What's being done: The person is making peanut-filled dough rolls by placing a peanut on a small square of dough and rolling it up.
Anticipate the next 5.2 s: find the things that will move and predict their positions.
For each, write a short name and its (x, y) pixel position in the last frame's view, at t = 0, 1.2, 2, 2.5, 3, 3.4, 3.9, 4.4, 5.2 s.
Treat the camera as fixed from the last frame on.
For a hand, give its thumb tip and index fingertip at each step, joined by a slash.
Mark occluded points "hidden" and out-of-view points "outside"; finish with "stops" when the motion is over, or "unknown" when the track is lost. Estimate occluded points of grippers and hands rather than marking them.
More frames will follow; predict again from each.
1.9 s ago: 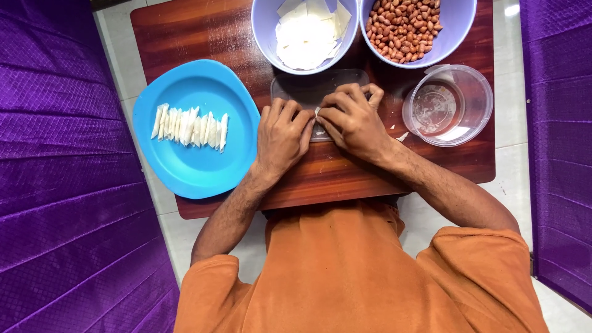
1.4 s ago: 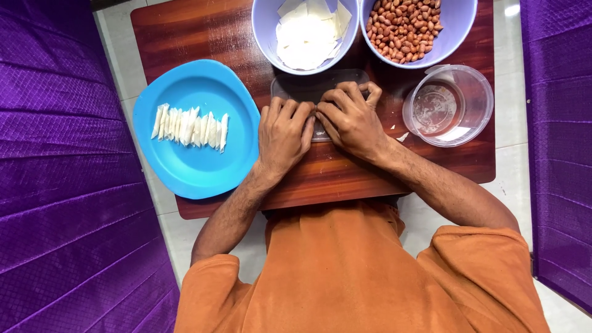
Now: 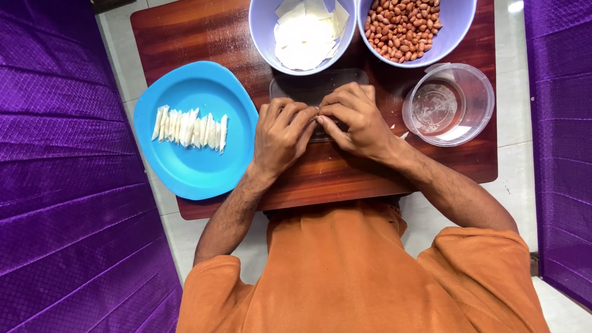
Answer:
small white dough roll: (317, 113) (311, 122) (313, 124) (311, 123) (316, 123) (315, 122) (316, 121) (317, 117) (316, 122)
left hand: (314, 117)/(316, 111) (312, 122)/(305, 105) (312, 123)/(303, 119) (313, 122)/(301, 124) (317, 125)/(308, 115) (314, 122)/(307, 117) (315, 122)/(310, 119) (317, 123)/(300, 108) (312, 123)/(302, 112)

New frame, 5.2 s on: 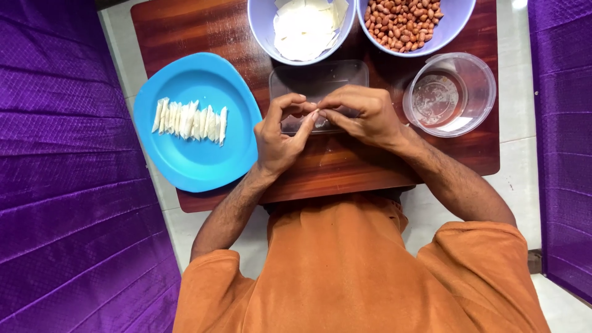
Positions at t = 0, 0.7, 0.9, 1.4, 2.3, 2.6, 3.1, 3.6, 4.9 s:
small white dough roll: (317, 111) (233, 143) (220, 138) (216, 128) (217, 124) (217, 127) (218, 130) (215, 134) (304, 105)
left hand: (314, 112)/(304, 99) (232, 147)/(226, 144) (216, 148)/(212, 145) (215, 143)/(210, 143) (216, 141)/(211, 142) (217, 141)/(211, 143) (216, 141)/(210, 135) (220, 144)/(208, 133) (312, 113)/(309, 91)
right hand: (324, 111)/(320, 105) (241, 141)/(239, 137) (225, 133)/(228, 130) (225, 127)/(220, 117) (225, 126)/(226, 120) (224, 126)/(225, 120) (228, 129)/(223, 124) (226, 132)/(224, 125) (319, 104)/(313, 100)

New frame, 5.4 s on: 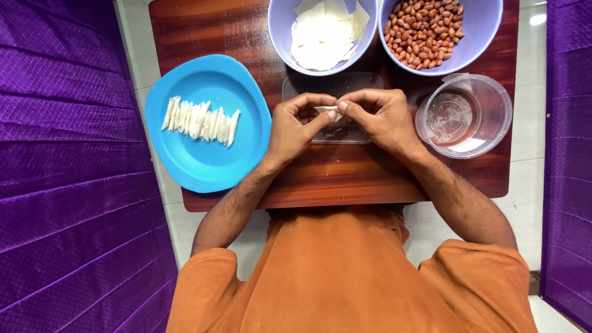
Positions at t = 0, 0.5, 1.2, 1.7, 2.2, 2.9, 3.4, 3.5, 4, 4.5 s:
left hand: (337, 115)/(334, 99) (327, 113)/(326, 109) (326, 110)/(331, 112) (328, 109)/(331, 111) (328, 111)/(331, 115) (328, 111)/(331, 112) (327, 113)/(327, 107) (327, 114)/(327, 108) (327, 115)/(326, 105) (326, 116)/(321, 105)
right hand: (342, 106)/(339, 102) (335, 111)/(332, 105) (337, 110)/(334, 107) (336, 110)/(335, 106) (337, 115)/(336, 111) (338, 113)/(334, 114) (334, 112)/(332, 106) (336, 110)/(332, 105) (335, 114)/(333, 112) (335, 111)/(331, 107)

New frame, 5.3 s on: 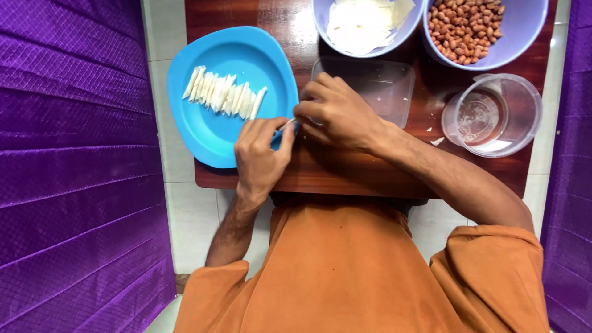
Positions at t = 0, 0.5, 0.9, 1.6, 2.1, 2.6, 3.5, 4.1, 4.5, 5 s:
small white dough roll: (289, 123) (251, 110) (250, 108) (255, 105) (258, 107) (258, 109) (263, 109) (258, 104) (261, 97) (269, 97)
left hand: (291, 124)/(287, 122) (249, 117)/(243, 116) (248, 114)/(243, 115) (251, 114)/(247, 118) (253, 116)/(248, 116) (258, 116)/(249, 119) (263, 115)/(254, 117) (257, 112)/(251, 117) (261, 111)/(252, 120) (273, 100)/(262, 109)
right hand: (302, 120)/(305, 115) (257, 103)/(263, 102) (256, 95)/(263, 94) (262, 92)/(262, 93) (264, 104)/(273, 98) (264, 99)/(276, 98) (270, 98)/(279, 96) (266, 92)/(276, 93) (274, 100)/(283, 97) (385, 20)/outside

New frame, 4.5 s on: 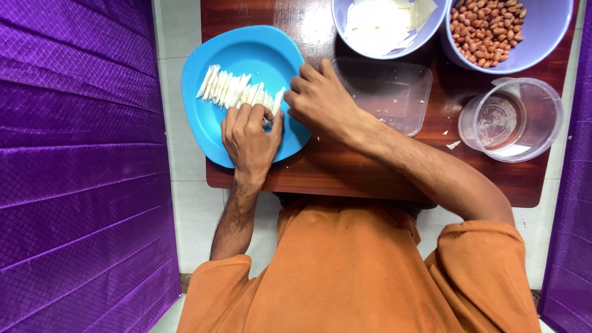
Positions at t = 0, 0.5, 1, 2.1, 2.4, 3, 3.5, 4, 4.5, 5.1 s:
thin white dough square: hidden hidden hidden outside outside outside outside outside (424, 21) (401, 103)
left hand: (277, 114)/(268, 123) (292, 103)/(282, 112) (363, 21)/(352, 16) outside outside outside outside (413, 0)/outside (409, 31)/outside (385, 108)/(395, 74)
right hand: (290, 103)/(299, 100) (410, 26)/outside (409, 7)/outside outside outside outside outside outside (409, 46)/(409, 6) (409, 108)/(403, 77)

